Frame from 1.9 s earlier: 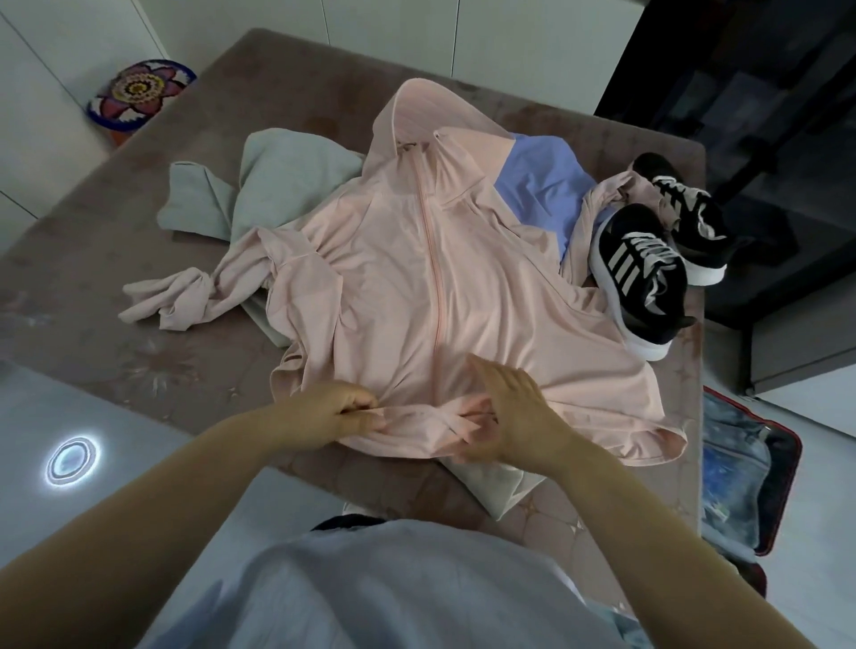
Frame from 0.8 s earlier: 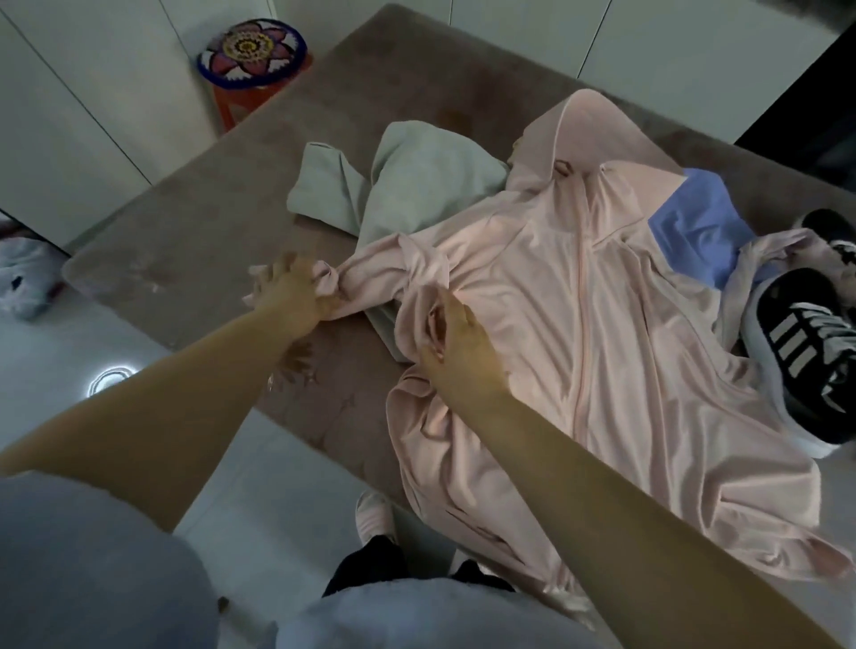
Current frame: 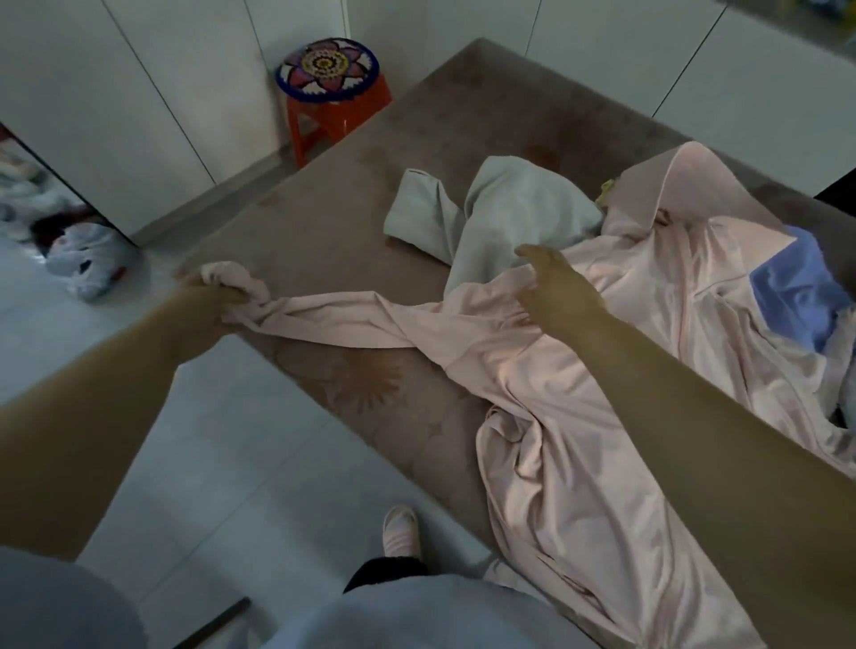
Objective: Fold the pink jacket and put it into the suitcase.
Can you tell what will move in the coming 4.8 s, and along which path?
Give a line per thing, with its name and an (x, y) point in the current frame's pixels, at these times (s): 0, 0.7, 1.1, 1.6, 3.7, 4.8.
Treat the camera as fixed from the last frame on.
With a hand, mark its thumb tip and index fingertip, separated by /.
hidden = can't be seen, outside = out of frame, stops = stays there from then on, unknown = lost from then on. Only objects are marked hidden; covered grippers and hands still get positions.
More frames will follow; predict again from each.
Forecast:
pink hooded jacket: (675, 388) (641, 354) (630, 342) (660, 356) (655, 415) (655, 435)
left hand: (237, 300)/(244, 284) (227, 299)/(215, 295) (246, 300)/(223, 281) (267, 182)/(256, 175) (622, 383)/(593, 348) (720, 417)/(733, 377)
right hand: (522, 289)/(515, 259) (422, 335)/(443, 303) (432, 308)/(430, 310) (418, 339)/(410, 308) (841, 361)/(839, 357) outside

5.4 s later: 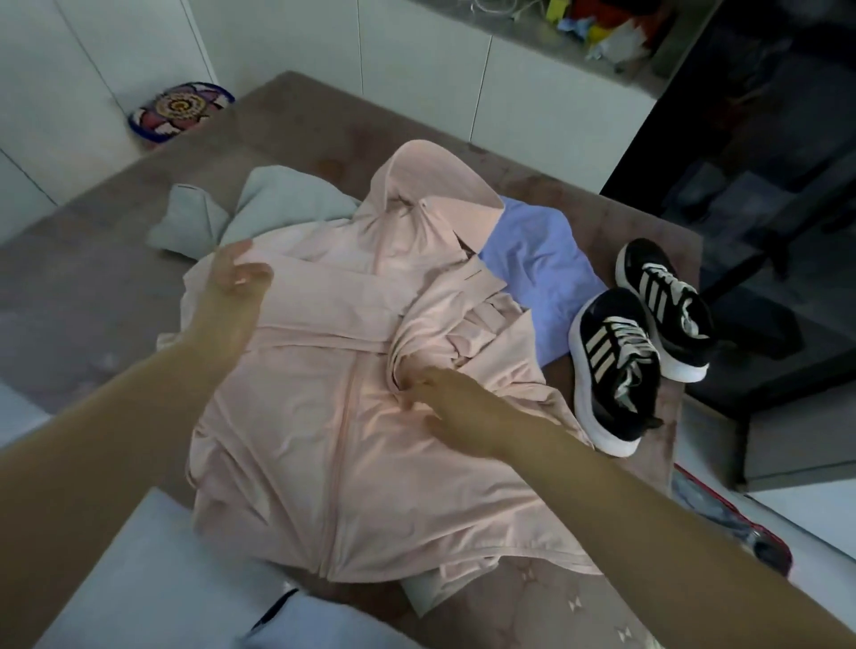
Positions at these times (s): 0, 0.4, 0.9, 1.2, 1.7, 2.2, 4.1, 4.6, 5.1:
pink hooded jacket: (368, 375) (385, 394) (387, 377) (385, 378) (385, 375) (376, 372) (380, 372) (373, 369) (362, 410)
left hand: (264, 268)/(259, 240) (430, 323)/(449, 295) (331, 268)/(333, 261) (232, 327)/(197, 292) (279, 334)/(278, 305) (233, 272)/(231, 280) (306, 328)/(303, 289) (264, 277)/(237, 233) (287, 284)/(283, 250)
right hand: (430, 421)/(410, 412) (530, 357)/(505, 324) (534, 324)/(535, 325) (531, 314)/(535, 320) (551, 282)/(551, 292) (546, 286)/(554, 296) unknown

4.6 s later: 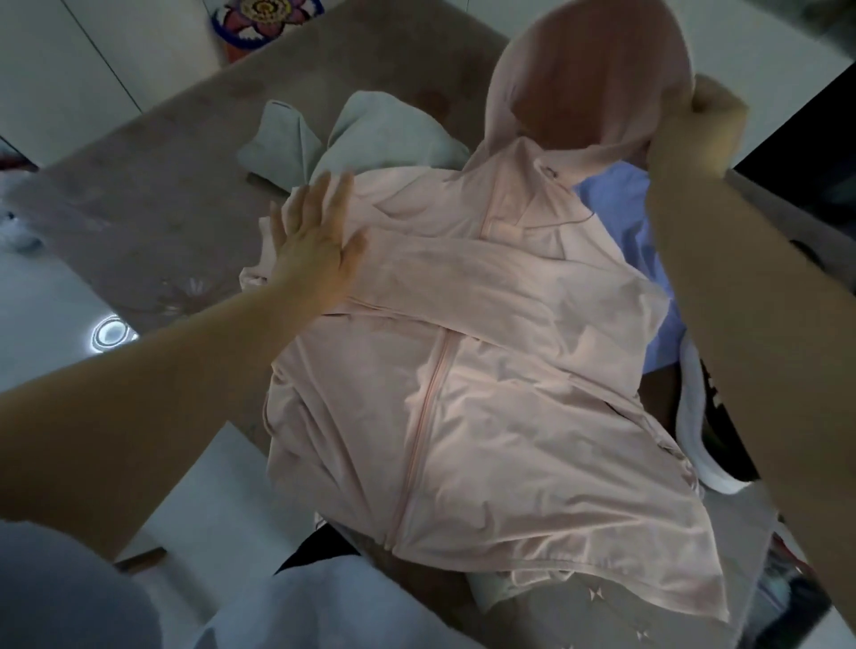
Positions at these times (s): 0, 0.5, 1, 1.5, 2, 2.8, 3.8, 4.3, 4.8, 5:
pink hooded jacket: (468, 348) (457, 394) (442, 385) (431, 383) (440, 374) (458, 387) (555, 432) (421, 379) (356, 336) (337, 318)
left hand: (366, 225)/(343, 169) (398, 240)/(395, 198) (395, 330)/(371, 340) (364, 329)/(323, 297) (327, 285)/(334, 283) (410, 362)/(412, 312) (653, 302)/(642, 282) (473, 137)/(475, 144) (300, 159)/(318, 165) (309, 156)/(316, 160)
right hand: (672, 91)/(674, 113) (506, 428)/(501, 358) (435, 388)/(452, 317) (435, 390)/(453, 315) (444, 309)/(499, 264) (570, 411)/(587, 383) (611, 589)/(634, 519) (332, 586)/(281, 464) (197, 465)/(173, 394) (177, 461)/(146, 394)

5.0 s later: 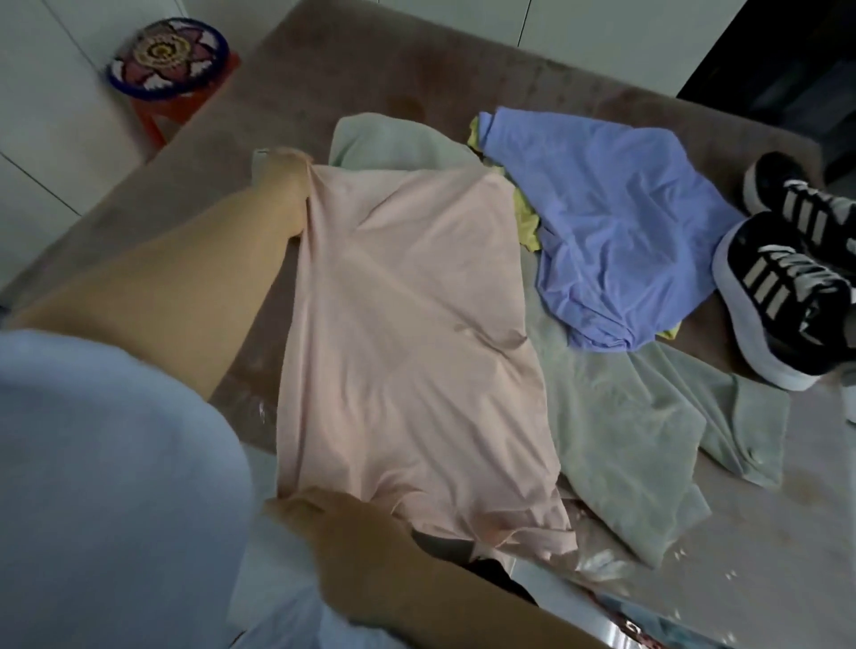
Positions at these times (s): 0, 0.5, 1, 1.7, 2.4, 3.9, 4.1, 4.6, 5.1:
pink hooded jacket: (415, 348) (431, 363) (430, 379) (451, 344) (498, 394) (459, 416) (451, 424) (445, 424) (601, 520)
left hand: (322, 196)/(329, 198) (406, 333)/(418, 289) (341, 325)/(338, 277) (390, 223)/(390, 215) (394, 283)/(411, 271) (406, 464)/(412, 341) (400, 380)/(354, 331) (402, 390)/(378, 384) (550, 474)/(534, 465)
right hand: (329, 541)/(270, 488) (497, 482)/(500, 454) (526, 435)/(534, 430) (525, 199)/(526, 187) (632, 357)/(619, 329) (467, 463)/(569, 370) (497, 433)/(580, 399) (494, 424)/(535, 416) (687, 537)/(682, 490)

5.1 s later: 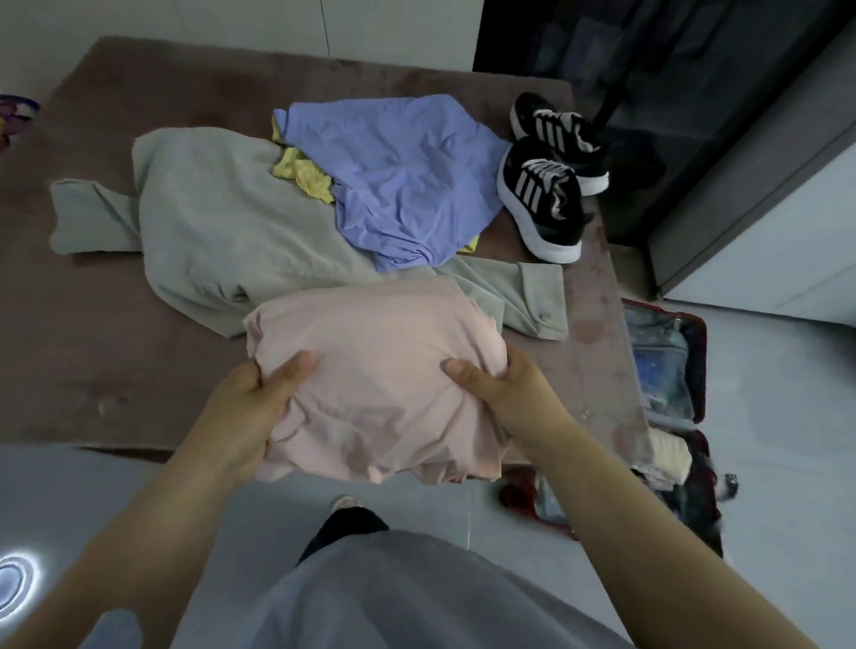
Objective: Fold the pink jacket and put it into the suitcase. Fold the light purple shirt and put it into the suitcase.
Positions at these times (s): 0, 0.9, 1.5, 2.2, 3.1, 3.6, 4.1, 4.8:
pink hooded jacket: (379, 377) outside (704, 425) (581, 482) stops
left hand: (314, 347)/(318, 353) (848, 377)/(825, 365) (679, 408)/(663, 404) (560, 466)/(547, 463) (570, 493)/(565, 461) (596, 474)/(589, 450) (727, 472)/(699, 443) (675, 410)/(648, 349)
right hand: (440, 365)/(458, 345) outside (747, 429)/(742, 421) (606, 487)/(603, 479) (594, 488)/(583, 469) (619, 479)/(609, 456) (760, 447)/(750, 406) (655, 395)/(652, 341)

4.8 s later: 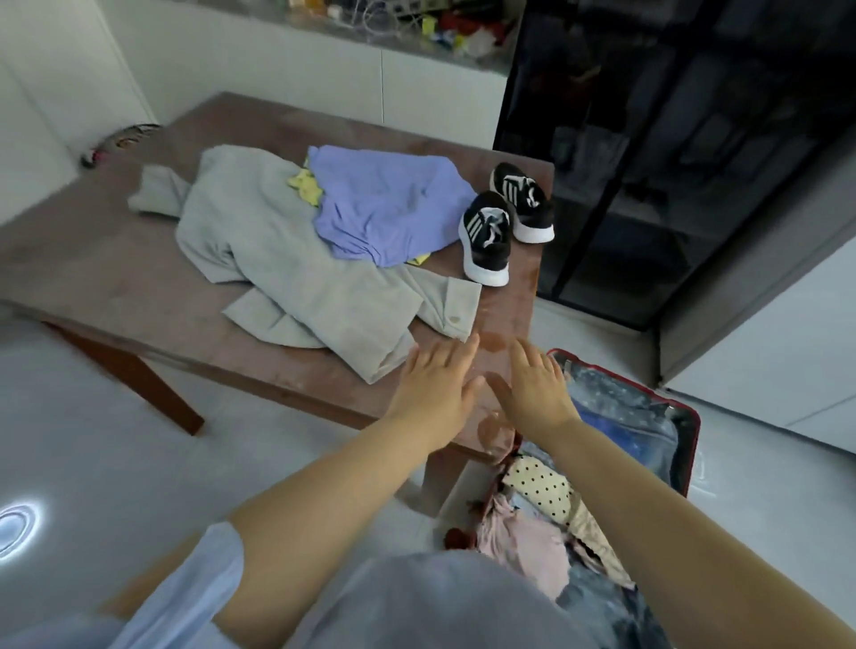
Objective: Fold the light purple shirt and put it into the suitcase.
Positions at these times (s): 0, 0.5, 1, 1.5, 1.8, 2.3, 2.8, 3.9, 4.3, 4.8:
light purple shirt: (388, 203) (388, 203) (388, 203) (368, 171) (397, 171) (441, 239) (446, 253) (346, 243) (354, 227) (367, 243)
left hand: (480, 369)/(475, 323) (368, 290)/(352, 252) (317, 243)/(307, 207) (322, 218)/(323, 172) (346, 207)/(359, 177) (366, 216)/(369, 211) (419, 239)/(425, 222) (224, 206)/(219, 223) (321, 171)/(325, 156) (344, 209)/(345, 210)
right hand: (488, 371)/(503, 333) (409, 284)/(422, 253) (356, 254)/(364, 233) (374, 187)/(382, 200) (408, 110)/(392, 109) (499, 182)/(498, 197) (451, 267)/(491, 275) (445, 189)/(431, 183) (384, 115)/(379, 74) (413, 246)/(429, 243)

